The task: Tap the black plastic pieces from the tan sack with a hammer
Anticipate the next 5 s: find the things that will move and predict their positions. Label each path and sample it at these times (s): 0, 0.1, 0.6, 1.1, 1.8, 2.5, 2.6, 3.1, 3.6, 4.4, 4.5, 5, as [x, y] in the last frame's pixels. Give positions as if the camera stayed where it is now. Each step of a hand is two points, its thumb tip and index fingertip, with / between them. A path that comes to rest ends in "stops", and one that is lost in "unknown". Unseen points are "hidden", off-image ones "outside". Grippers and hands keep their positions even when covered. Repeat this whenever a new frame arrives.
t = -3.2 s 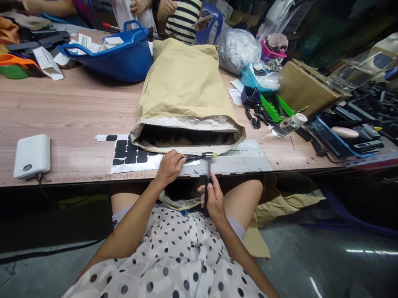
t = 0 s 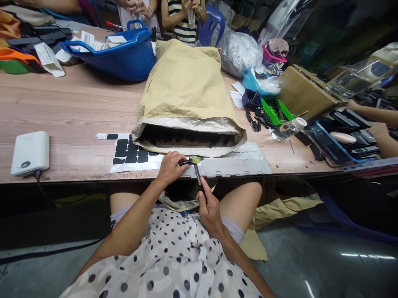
small hammer with black handle and yellow tip: [199, 180] [199, 180] [207, 180] [205, 181] [205, 181] [204, 181] [204, 181] [203, 181] [202, 184] [205, 180] [206, 180] [201, 179]
black plastic piece: [185, 162] [185, 162] [188, 160] [189, 159] [186, 171] hidden hidden hidden hidden hidden hidden hidden
black plastic piece: hidden hidden hidden hidden hidden hidden hidden hidden [212, 144] [187, 161] stops
left hand: [186, 164]/[186, 162] [186, 164]/[186, 162] [185, 162]/[185, 161] [185, 159]/[185, 161] [181, 172]/[183, 171] [177, 189]/[174, 191] [175, 190]/[173, 193] [204, 160]/[202, 163] [209, 146]/[207, 146] [186, 163]/[186, 161] stops
right hand: [198, 193]/[198, 178] [198, 194]/[197, 178] [206, 187]/[206, 177] [204, 185]/[199, 186] [203, 185]/[197, 188] [203, 185]/[197, 187] [203, 185]/[196, 187] [202, 185]/[195, 188] [201, 188]/[194, 190] [201, 191]/[203, 180] [203, 192]/[205, 179] [200, 193]/[200, 177]

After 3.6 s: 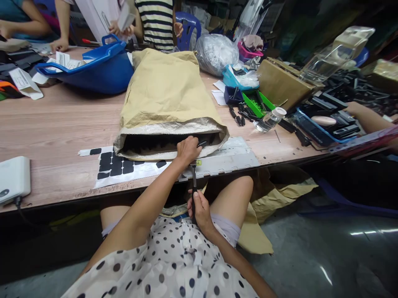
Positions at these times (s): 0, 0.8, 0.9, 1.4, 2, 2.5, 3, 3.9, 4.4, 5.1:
black plastic piece: [200, 145] [178, 165] [178, 165] [176, 166] [178, 162] [177, 172] hidden hidden hidden hidden
left hand: [198, 147]/[196, 147] [177, 167]/[177, 165] [177, 168]/[177, 166] [177, 168]/[177, 165] [175, 163]/[176, 166] [175, 174]/[177, 173] [172, 196]/[171, 199] [208, 142]/[210, 144] [174, 167]/[175, 166] [177, 168]/[178, 166]
right hand: [193, 190]/[188, 193] [195, 193]/[196, 182] [197, 193]/[197, 180] [194, 195]/[192, 179] [199, 186]/[197, 184] [199, 189]/[189, 195] [197, 190]/[186, 197] [197, 193]/[188, 203] [195, 192]/[190, 187] [198, 194]/[195, 181]

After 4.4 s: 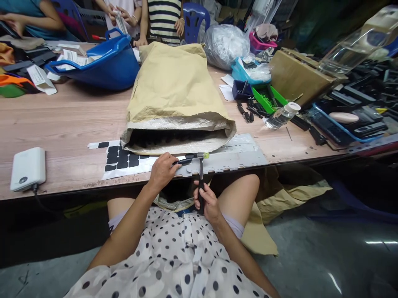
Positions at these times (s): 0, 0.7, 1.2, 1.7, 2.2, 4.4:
small hammer with black handle and yellow tip: [201, 179] [199, 178] [194, 182] [209, 177] stops
black plastic piece: [182, 162] [180, 162] [178, 163] [182, 159] [191, 184] hidden
left hand: [178, 163]/[179, 162] [181, 163]/[183, 162] [180, 164]/[184, 162] [180, 162]/[183, 161] [185, 183]/[190, 183] [147, 139]/[146, 139]
right hand: [199, 188]/[193, 183] [201, 191]/[199, 178] [197, 193]/[195, 181] [207, 182]/[208, 174] [206, 183]/[204, 181] [206, 182]/[203, 182]

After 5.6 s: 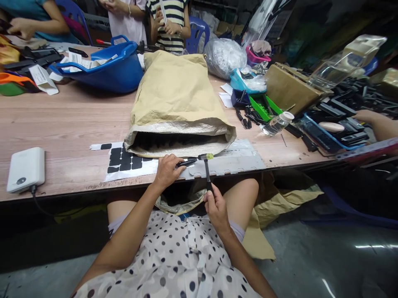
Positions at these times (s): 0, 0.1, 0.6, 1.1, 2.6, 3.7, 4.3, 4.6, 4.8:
small hammer with black handle and yellow tip: [205, 178] [205, 178] [201, 180] [206, 178] [208, 179] [204, 183] [200, 180] [195, 183] [203, 179]

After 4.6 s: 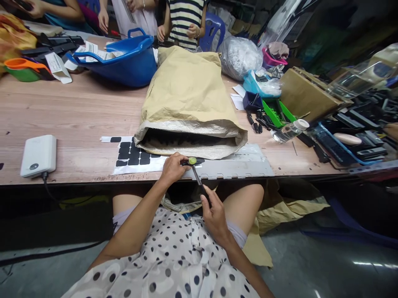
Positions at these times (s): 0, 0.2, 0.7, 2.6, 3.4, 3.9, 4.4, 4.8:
small hammer with black handle and yellow tip: [200, 183] [208, 180] [212, 182] [211, 181] [211, 181] [210, 180] [208, 182] [203, 183]
black plastic piece: [186, 162] [189, 163] [193, 174] hidden hidden hidden hidden hidden
left hand: [187, 167]/[189, 163] [187, 167]/[189, 163] [189, 177]/[191, 174] [186, 136]/[182, 144] [165, 139]/[164, 139] [182, 165]/[183, 163] [187, 165]/[188, 163] [187, 166]/[188, 164]
right hand: [203, 196]/[200, 185] [208, 192]/[206, 184] [211, 188]/[208, 185] [208, 189]/[203, 185] [208, 188]/[204, 185] [208, 188]/[204, 185] [206, 197]/[205, 187] [204, 197]/[203, 186]

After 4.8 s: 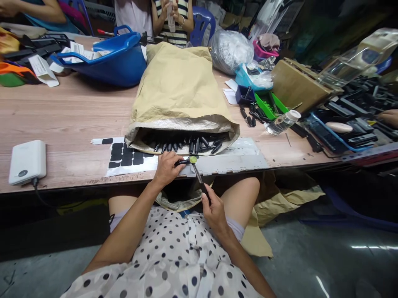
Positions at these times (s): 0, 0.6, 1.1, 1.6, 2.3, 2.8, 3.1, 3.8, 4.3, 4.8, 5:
small hammer with black handle and yellow tip: [200, 180] [206, 179] [210, 182] [209, 181] [208, 180] [208, 180] [205, 180] [200, 180] [205, 181] stops
black plastic piece: [183, 162] [184, 162] [186, 177] hidden hidden hidden hidden hidden hidden hidden hidden
black plastic piece: [157, 147] [157, 147] [157, 147] [157, 147] [155, 146] [185, 162] [184, 162] [183, 163] [184, 163] [184, 194] [177, 191]
left hand: [183, 164]/[184, 161] [184, 165]/[184, 162] [185, 180]/[187, 178] [181, 195]/[182, 194] [157, 145]/[154, 145] [183, 164]/[184, 161] [184, 164]/[184, 161] [183, 165]/[185, 162] [183, 165]/[185, 162] [183, 196]/[186, 193] [177, 194]/[180, 190]
right hand: [202, 194]/[200, 183] [204, 191]/[201, 185] [207, 188]/[200, 187] [203, 188]/[195, 189] stops

